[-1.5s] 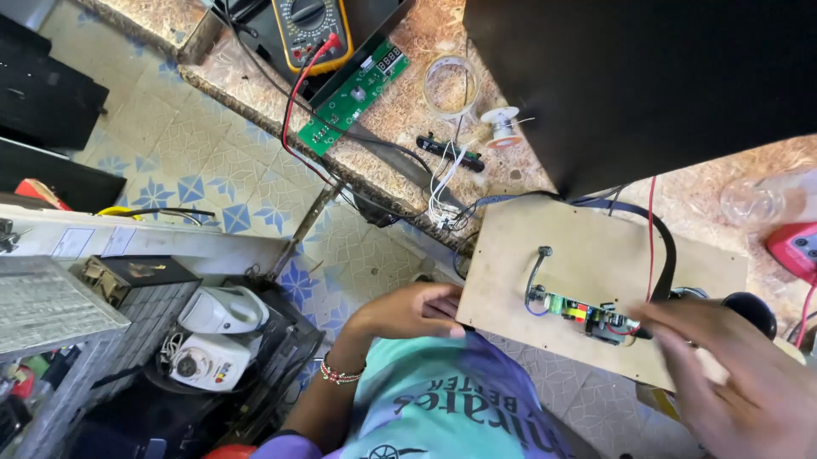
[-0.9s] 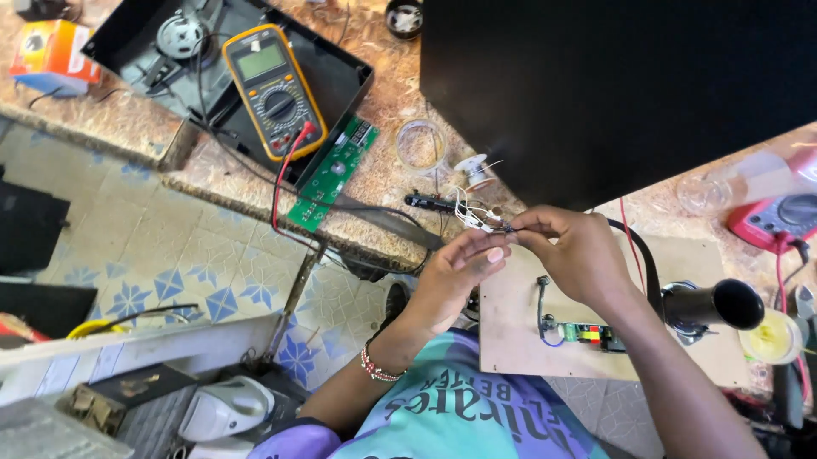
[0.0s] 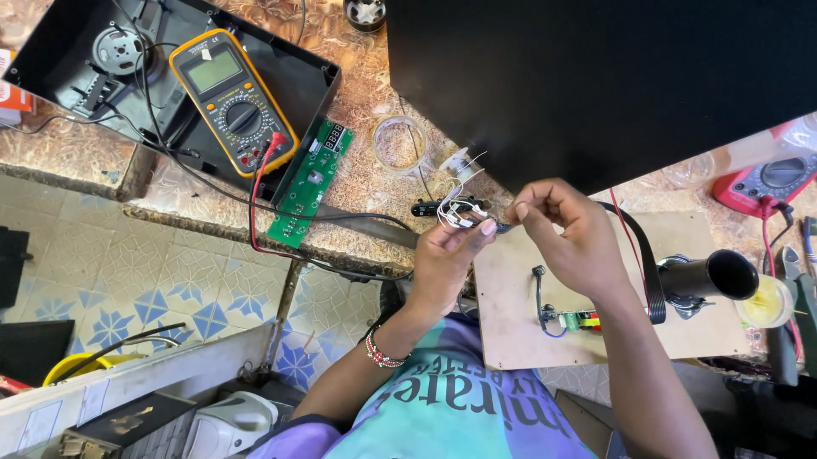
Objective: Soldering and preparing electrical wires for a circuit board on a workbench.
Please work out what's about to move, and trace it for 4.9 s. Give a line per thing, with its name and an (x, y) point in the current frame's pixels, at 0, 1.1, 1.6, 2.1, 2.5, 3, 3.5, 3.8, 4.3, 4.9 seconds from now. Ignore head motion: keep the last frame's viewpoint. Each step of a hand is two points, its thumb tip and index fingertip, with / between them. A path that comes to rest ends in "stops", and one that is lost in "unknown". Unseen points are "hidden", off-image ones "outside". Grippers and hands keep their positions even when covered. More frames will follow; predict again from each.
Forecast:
bundle of white and black wires with connectors: (462, 218) (467, 217) (467, 215) (467, 212) (465, 213) (459, 220) (439, 228) (436, 233) (428, 237) (426, 244)
left hand: (496, 227)/(492, 215) (486, 226)/(485, 217) (485, 228)/(482, 213) (484, 225)/(484, 221) (483, 227)/(483, 222) (478, 229)/(477, 224) (461, 236)/(463, 231) (457, 238)/(460, 225) (449, 240)/(453, 229) (447, 252)/(453, 241)
right hand: (522, 210)/(514, 204) (500, 226)/(500, 218) (498, 223)/(497, 215) (497, 224)/(497, 217) (494, 227)/(495, 218) (493, 231)/(490, 220) (744, 285)/(720, 278) (687, 336)/(696, 318) (657, 332)/(666, 323) (648, 331)/(667, 317)

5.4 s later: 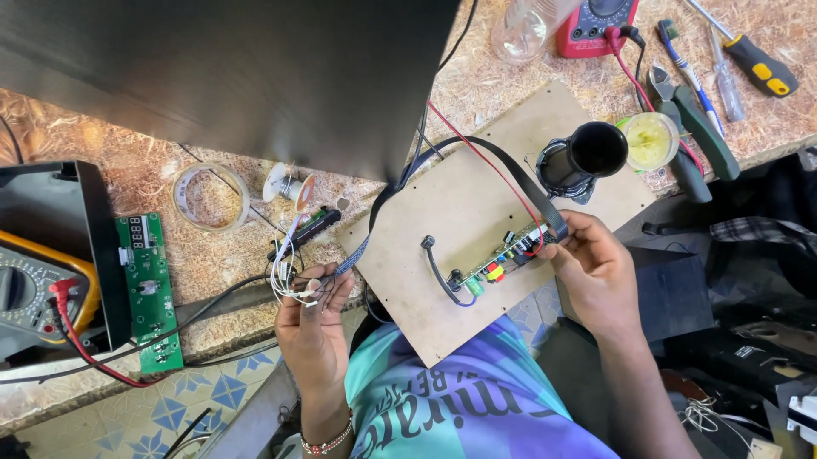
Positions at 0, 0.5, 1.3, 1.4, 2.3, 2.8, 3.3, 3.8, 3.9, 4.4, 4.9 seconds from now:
bundle of white and black wires with connectors: (301, 287) (300, 285) (301, 287) (295, 288) (290, 294) (282, 289) (278, 294) (281, 287) (280, 287) (282, 283) (290, 276)
right hand: (546, 245)/(549, 218) (542, 241)/(548, 217) (538, 245)/(522, 222) (545, 228)/(570, 196) (301, 278)/(293, 280) (297, 271)/(287, 267) (300, 298)/(289, 285) (303, 276)/(307, 269) (306, 295)/(296, 280) (307, 284)/(301, 274) (300, 285)/(301, 281)

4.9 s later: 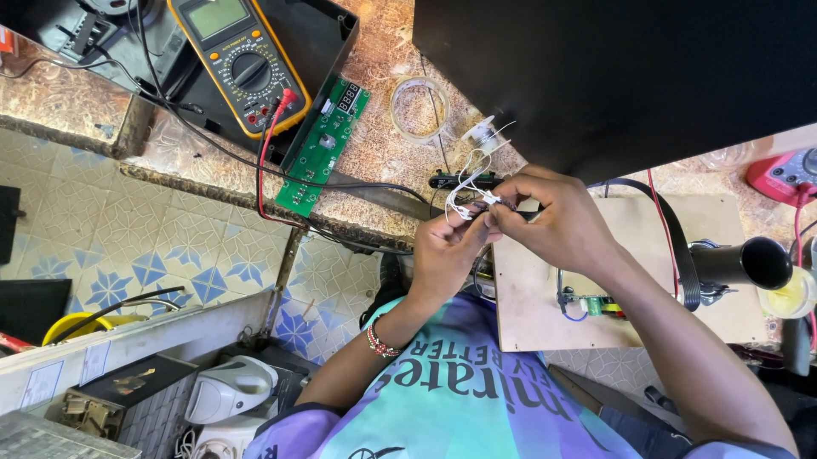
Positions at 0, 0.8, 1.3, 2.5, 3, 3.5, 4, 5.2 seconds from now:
bundle of white and black wires with connectors: (474, 200) (475, 201) (480, 203) (489, 211) (486, 214) (485, 212) (475, 222) (456, 228)
left hand: (486, 224)/(489, 217) (485, 218)/(484, 211) (486, 225)/(487, 218) (478, 231)/(470, 193) (475, 223)/(472, 195) (469, 226)/(473, 203) (464, 238)/(455, 218) (459, 241)/(432, 251)
right hand: (495, 209)/(499, 206) (497, 212)/(502, 208) (499, 208)/(498, 214) (513, 223)/(513, 216) (511, 226)/(510, 221) (513, 226)/(512, 217) (510, 232)/(506, 223) (774, 290)/(766, 273)

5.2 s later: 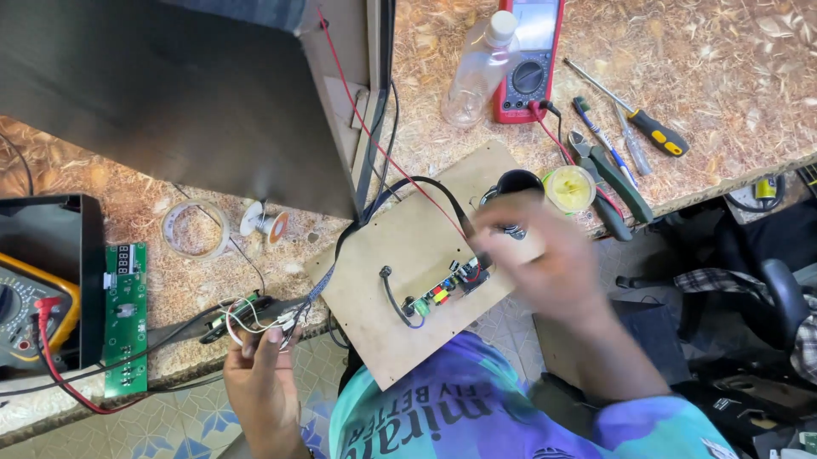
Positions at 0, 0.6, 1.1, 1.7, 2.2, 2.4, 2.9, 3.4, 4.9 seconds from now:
bundle of white and black wires with connectors: (264, 323) (267, 325) (280, 328) (234, 352) (229, 351) (228, 350) (228, 353) (230, 351) (214, 359)
green-handled wire cutters: (604, 179) (607, 157) (619, 279) (313, 444) (308, 385) (300, 383) (305, 386) (308, 384) (317, 389)
left hand: (273, 332)/(254, 357) (274, 326)/(261, 328) (289, 329)/(265, 360) (243, 363)/(231, 369) (233, 363)/(222, 361) (235, 361)/(217, 365) (240, 364)/(217, 368) (239, 362)/(217, 370) (208, 371)/(183, 346)
right hand: (482, 241)/(476, 227) (624, 152)/(630, 138) (610, 252)/(606, 260) outside/(293, 455) (287, 423)/(298, 419) (282, 423)/(290, 416) (288, 423)/(301, 423) (286, 420)/(303, 404) (302, 421)/(326, 415)

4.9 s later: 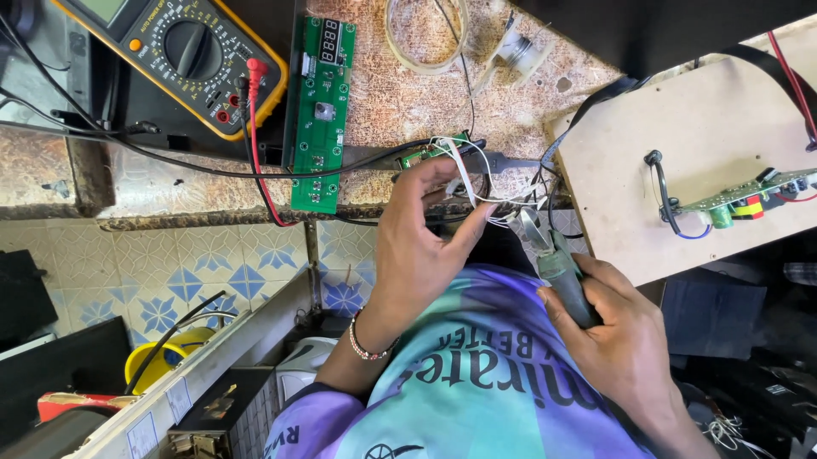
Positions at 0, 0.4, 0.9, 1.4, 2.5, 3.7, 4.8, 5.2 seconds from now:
bundle of white and black wires with connectors: (495, 195) (537, 198) (543, 194) (537, 185) (556, 154) (533, 130) (518, 150) (510, 154)
green-handled wire cutters: (557, 265) (563, 266) (649, 194) (627, 158) (673, 109) (635, 161) (607, 207) (588, 211)
left hand: (489, 207)/(450, 168) (530, 197)/(555, 194) (560, 191)/(566, 174) (552, 185)/(562, 165) (609, 163)/(620, 145) (571, 122)/(583, 103) (538, 159)/(525, 135) (522, 160)/(520, 142)
right hand: (548, 295)/(565, 296) (557, 299)/(579, 305) (574, 239)/(605, 209) (587, 200)/(592, 197) (633, 144)/(639, 144) (627, 192)/(651, 189) (606, 246)/(616, 233) (597, 241)/(617, 238)

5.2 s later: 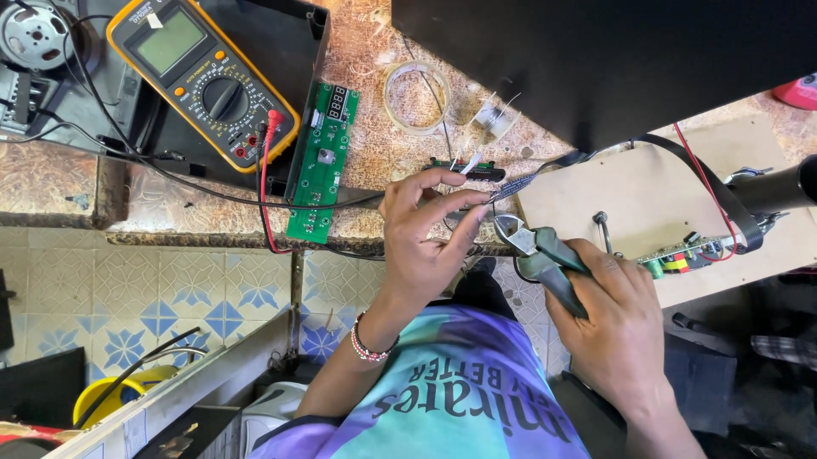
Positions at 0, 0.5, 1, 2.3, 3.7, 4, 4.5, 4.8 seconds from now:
bundle of white and black wires with connectors: (475, 204) (460, 213) (460, 209) (459, 206) (466, 197) (484, 202) (489, 206) (486, 200)
green-handled wire cutters: (541, 258) (539, 263) (546, 270) (545, 275) (559, 257) (555, 272) (571, 266) (576, 260)
left hand: (484, 209)/(483, 195) (426, 260)/(438, 268) (451, 220)/(467, 225) (479, 227)/(473, 215) (471, 215)/(475, 210) (505, 237)/(502, 200) (528, 225)/(535, 210) (526, 211)/(539, 205)
right hand: (548, 283)/(565, 282) (551, 279)/(560, 275) (548, 286)/(566, 284) (558, 296)/(557, 284) (562, 284)/(578, 281) (548, 303)/(561, 295) (572, 291)/(589, 287) (579, 287)/(590, 284)

